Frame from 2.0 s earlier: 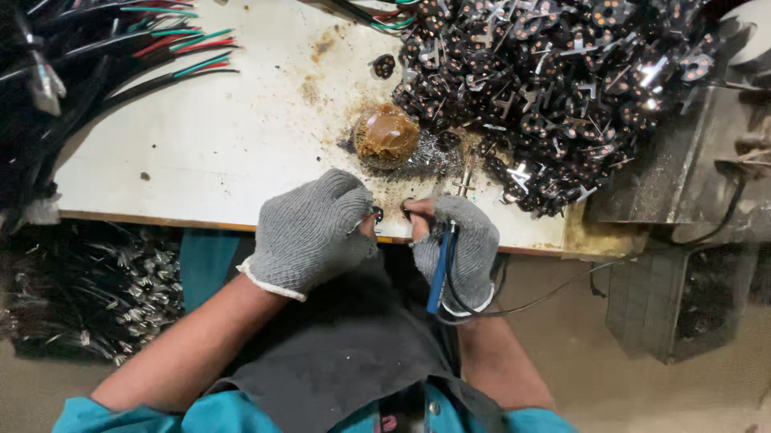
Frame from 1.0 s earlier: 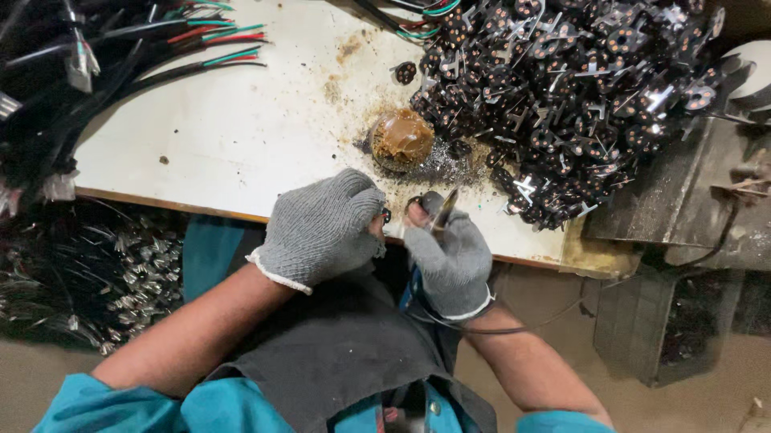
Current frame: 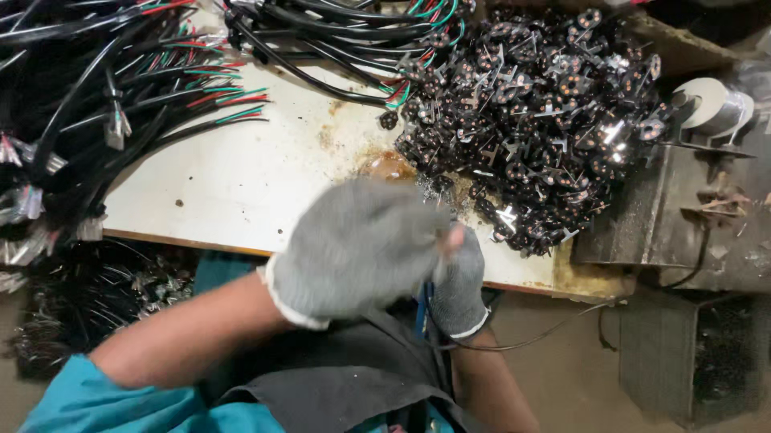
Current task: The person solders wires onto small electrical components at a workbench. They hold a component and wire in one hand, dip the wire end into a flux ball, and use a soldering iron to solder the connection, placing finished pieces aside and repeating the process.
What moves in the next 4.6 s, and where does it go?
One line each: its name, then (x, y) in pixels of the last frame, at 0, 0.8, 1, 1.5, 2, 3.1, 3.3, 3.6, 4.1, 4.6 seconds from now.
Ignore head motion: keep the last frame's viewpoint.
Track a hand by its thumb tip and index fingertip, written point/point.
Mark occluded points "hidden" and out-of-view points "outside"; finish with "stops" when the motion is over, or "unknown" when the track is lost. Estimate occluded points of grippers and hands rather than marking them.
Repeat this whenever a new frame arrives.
blue-handled soldering iron: (424, 301) (435, 268) (494, 288) (456, 308) (448, 307) (430, 270) (424, 276) (446, 285) (430, 305) (423, 282)
black cable with red and green wires: hidden (268, 205) (345, 292) (355, 299) (348, 296) (332, 176) (313, 212) (348, 257) (351, 255) (321, 255)
small round black component: (394, 238) (386, 245) (386, 245) (386, 245) (386, 245) (387, 246) (383, 248) (376, 247) stops
left hand: (440, 223)/(448, 198) (232, 240)/(229, 228) (310, 313)/(312, 294) (379, 316)/(373, 298) (365, 314)/(358, 301) (359, 185)/(343, 178) (345, 216)/(336, 214) (360, 262)/(354, 256) (365, 265)/(357, 256) (345, 260)/(342, 254)
right hand: (422, 238)/(423, 230) (384, 269)/(420, 248) (430, 272)/(458, 262) (385, 305)/(397, 295) (382, 303)/(393, 299) (396, 255)/(406, 240) (380, 256)/(399, 243) (404, 293)/(414, 257) (402, 293)/(412, 276) (378, 264)/(402, 248)

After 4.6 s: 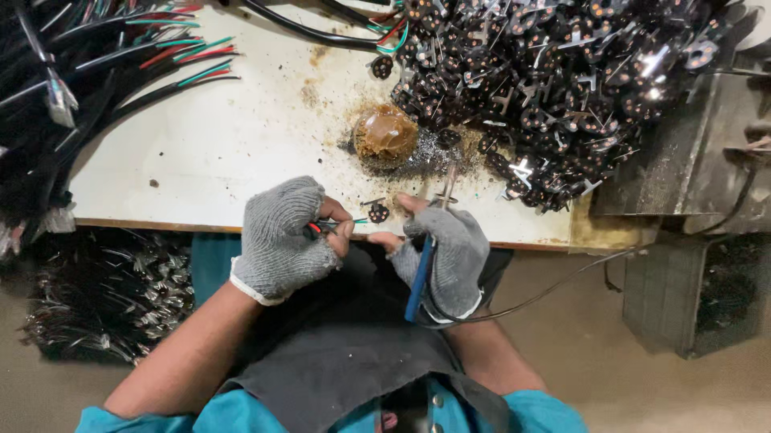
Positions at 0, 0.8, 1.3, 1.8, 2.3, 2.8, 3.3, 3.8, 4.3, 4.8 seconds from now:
blue-handled soldering iron: (431, 247) (645, 145) (499, 165) (483, 209) (457, 223) (444, 223) (419, 246) (435, 242) (436, 239) (441, 264)
black cable with red and green wires: (318, 226) (328, 226) (338, 227) (338, 233) (340, 233) (342, 236) (341, 236) (340, 236) (349, 226) (356, 233)
small round black component: hidden hidden (475, 152) (416, 196) (420, 198) (409, 203) (403, 204) (400, 218) (375, 214) (375, 214)
left hand: (345, 229)/(341, 223) (349, 234)/(348, 226) (358, 233)/(353, 225) (359, 237)/(354, 228) (360, 237)/(357, 230) (361, 246)/(356, 233) (361, 242)/(354, 234) (364, 243)/(353, 234) (362, 238)/(357, 222) (364, 245)/(358, 228)
right hand: (381, 231)/(406, 212) (463, 159)/(552, 122) (455, 140)/(493, 129) (433, 195)/(483, 169) (431, 210)/(438, 209) (403, 214)/(413, 197) (402, 230)/(397, 231) (399, 223)/(395, 207) (370, 247)/(401, 207) (414, 259)/(425, 235)

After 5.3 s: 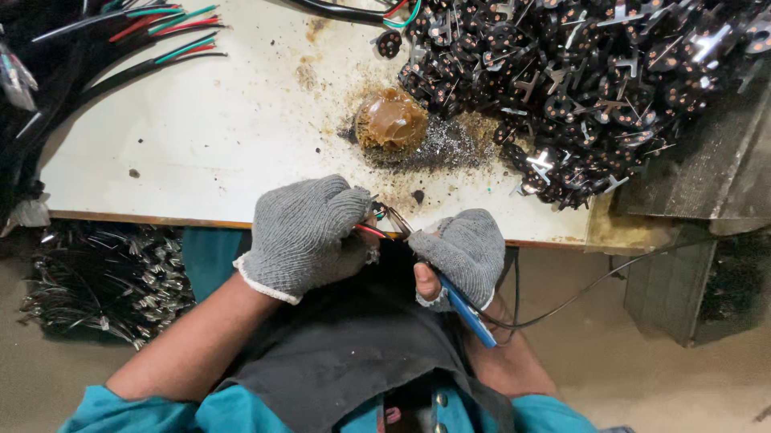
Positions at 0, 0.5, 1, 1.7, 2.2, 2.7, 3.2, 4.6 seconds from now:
blue-handled soldering iron: (436, 272) (437, 275) (430, 282) (436, 280) (425, 286) (432, 283) (457, 226) (458, 237)
black cable with red and green wires: (359, 226) (363, 228) (366, 232) (363, 231) (364, 234) (364, 231) (363, 226) (342, 227)
small round black component: (377, 210) (379, 213) (381, 216) (379, 213) (379, 213) (379, 212) (379, 209) (373, 180)
right hand: (414, 261)/(415, 243) (414, 264)/(411, 244) (407, 272)/(403, 255) (417, 265)/(412, 250) (400, 275)/(413, 279) (402, 276)/(413, 257) (413, 221)/(425, 197) (386, 233)/(412, 218)

